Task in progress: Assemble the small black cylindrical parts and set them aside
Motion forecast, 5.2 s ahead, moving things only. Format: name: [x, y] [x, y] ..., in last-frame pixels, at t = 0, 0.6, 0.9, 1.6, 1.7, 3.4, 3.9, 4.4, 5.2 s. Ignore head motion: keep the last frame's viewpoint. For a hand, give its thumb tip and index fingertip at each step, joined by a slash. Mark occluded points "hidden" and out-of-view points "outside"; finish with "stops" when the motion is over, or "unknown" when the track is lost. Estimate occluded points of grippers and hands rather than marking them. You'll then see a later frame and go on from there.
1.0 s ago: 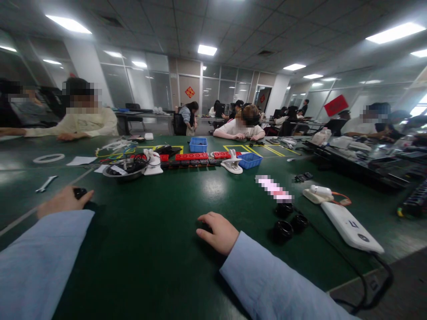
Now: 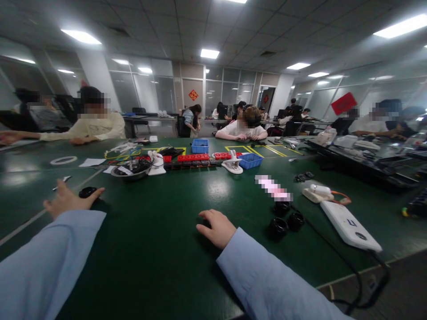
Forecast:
black cylindrical part: [281, 207] [281, 207] [281, 207] [281, 207] [281, 207] hidden hidden [177, 224] [184, 243]
right hand: [197, 226]/[199, 214] [198, 220]/[204, 201] [199, 217]/[204, 202] [202, 224]/[205, 211] [202, 226]/[204, 212] unknown

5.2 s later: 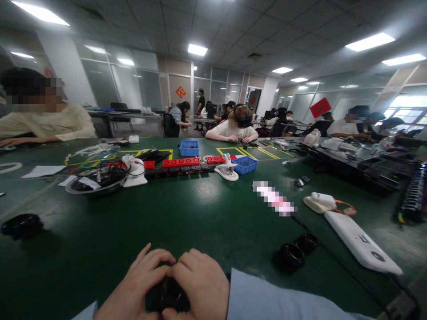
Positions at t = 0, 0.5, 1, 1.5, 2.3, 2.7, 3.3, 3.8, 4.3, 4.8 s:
black cylindrical part: [170, 294] [172, 293] [172, 290] [171, 295] [161, 306] [166, 300] [165, 295] [161, 303] [164, 295] [170, 291]
left hand: [165, 309]/[180, 274] [177, 309]/[179, 279] [171, 305]/[180, 277] outside/[183, 274] [179, 316]/[181, 269] [177, 304]/[180, 271] [175, 305]/[182, 270] [168, 302]/[181, 276] [175, 308]/[174, 280] [175, 312]/[175, 277]
right hand: outside/[169, 280] [152, 318]/[167, 274] [159, 314]/[165, 275] [161, 313]/[163, 281] [167, 300]/[161, 285] [164, 307]/[162, 282] [165, 306]/[162, 282] [168, 319]/[151, 305] [171, 292]/[192, 298] [168, 280]/[176, 267]

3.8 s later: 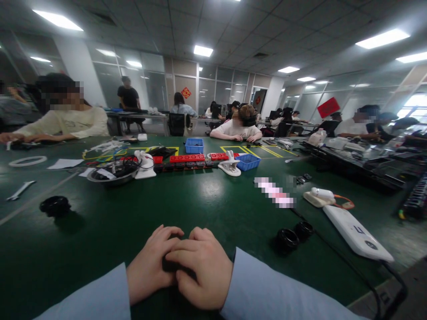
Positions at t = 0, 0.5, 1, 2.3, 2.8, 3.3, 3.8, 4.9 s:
black cylindrical part: [173, 263] [178, 257] [182, 254] [180, 255] [176, 263] [178, 257] [182, 257] [177, 261]
left hand: [177, 270]/[187, 251] [182, 275]/[182, 254] [183, 278]/[183, 251] [185, 276]/[184, 252] [176, 270]/[187, 251] [178, 270]/[183, 258] [183, 277]/[187, 252] [176, 272]/[191, 243]
right hand: [178, 275]/[164, 265] [181, 257]/[198, 265] [178, 248]/[184, 241] [173, 266]/[180, 248] [176, 275]/[169, 262] [164, 297]/[182, 292] [171, 264]/[188, 249] [181, 270]/[175, 253]

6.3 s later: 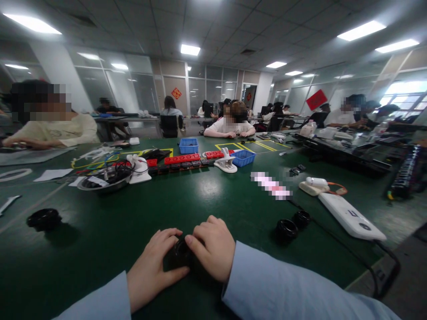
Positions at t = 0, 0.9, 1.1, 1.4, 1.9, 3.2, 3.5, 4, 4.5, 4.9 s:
black cylindrical part: [179, 252] [181, 255] [181, 255] [180, 259] [174, 263] [185, 256] [184, 256] [178, 263] [182, 259] [182, 258]
left hand: [185, 266]/[185, 247] [175, 265]/[186, 245] [175, 265]/[186, 243] [180, 269]/[190, 246] [181, 272]/[190, 249] [182, 271]/[185, 255] [180, 269]/[188, 252] [183, 270]/[189, 252] [182, 270]/[186, 257] [188, 275]/[187, 253]
right hand: [186, 236]/[196, 248] [174, 266]/[180, 243] [176, 264]/[178, 242] [184, 267]/[174, 250] [188, 278]/[172, 271] [176, 270]/[183, 248] [180, 265]/[183, 249] [187, 273]/[174, 265] [177, 290]/[187, 294] [183, 246]/[199, 258]

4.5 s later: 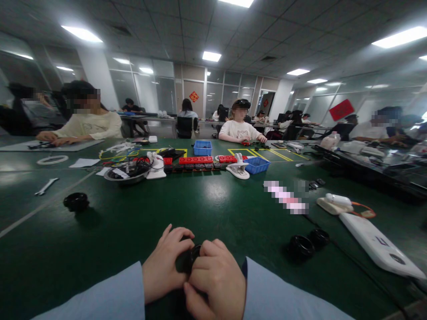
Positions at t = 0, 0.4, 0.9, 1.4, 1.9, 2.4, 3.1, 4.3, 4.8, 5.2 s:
left hand: [189, 269]/[194, 257] [194, 276]/[195, 254] [194, 275]/[196, 255] [190, 271]/[199, 247] [190, 267]/[196, 256] [194, 277]/[196, 255] [194, 276]/[197, 254] [189, 273]/[195, 259] [193, 273]/[196, 253] [192, 274]/[197, 252]
right hand: [185, 288]/[195, 294] [194, 246]/[207, 260] [184, 263]/[196, 247] [193, 263]/[187, 260] [175, 294]/[187, 289] [195, 251]/[204, 267] [186, 263]/[200, 250] [179, 285]/[196, 291] [195, 249]/[204, 265] [195, 242]/[202, 245]

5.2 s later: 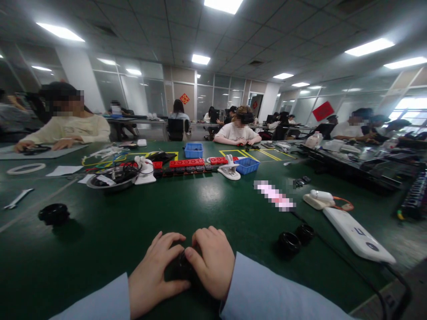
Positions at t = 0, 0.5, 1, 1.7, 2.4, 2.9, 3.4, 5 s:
black cylindrical part: [181, 264] [185, 262] [184, 263] [176, 277] [181, 263] [181, 260] [180, 261] [186, 261]
left hand: [184, 281]/[189, 258] [184, 279]/[189, 256] [177, 277]/[190, 252] [182, 282]/[192, 259] [181, 278]/[188, 259] [182, 274]/[186, 253] [184, 279]/[187, 253] [186, 295]/[190, 234]
right hand: [186, 248]/[193, 250] [173, 273]/[185, 254] [177, 276]/[183, 253] [164, 308]/[177, 282] [166, 303]/[181, 296] [184, 253]/[196, 265] [186, 246]/[196, 246] unknown

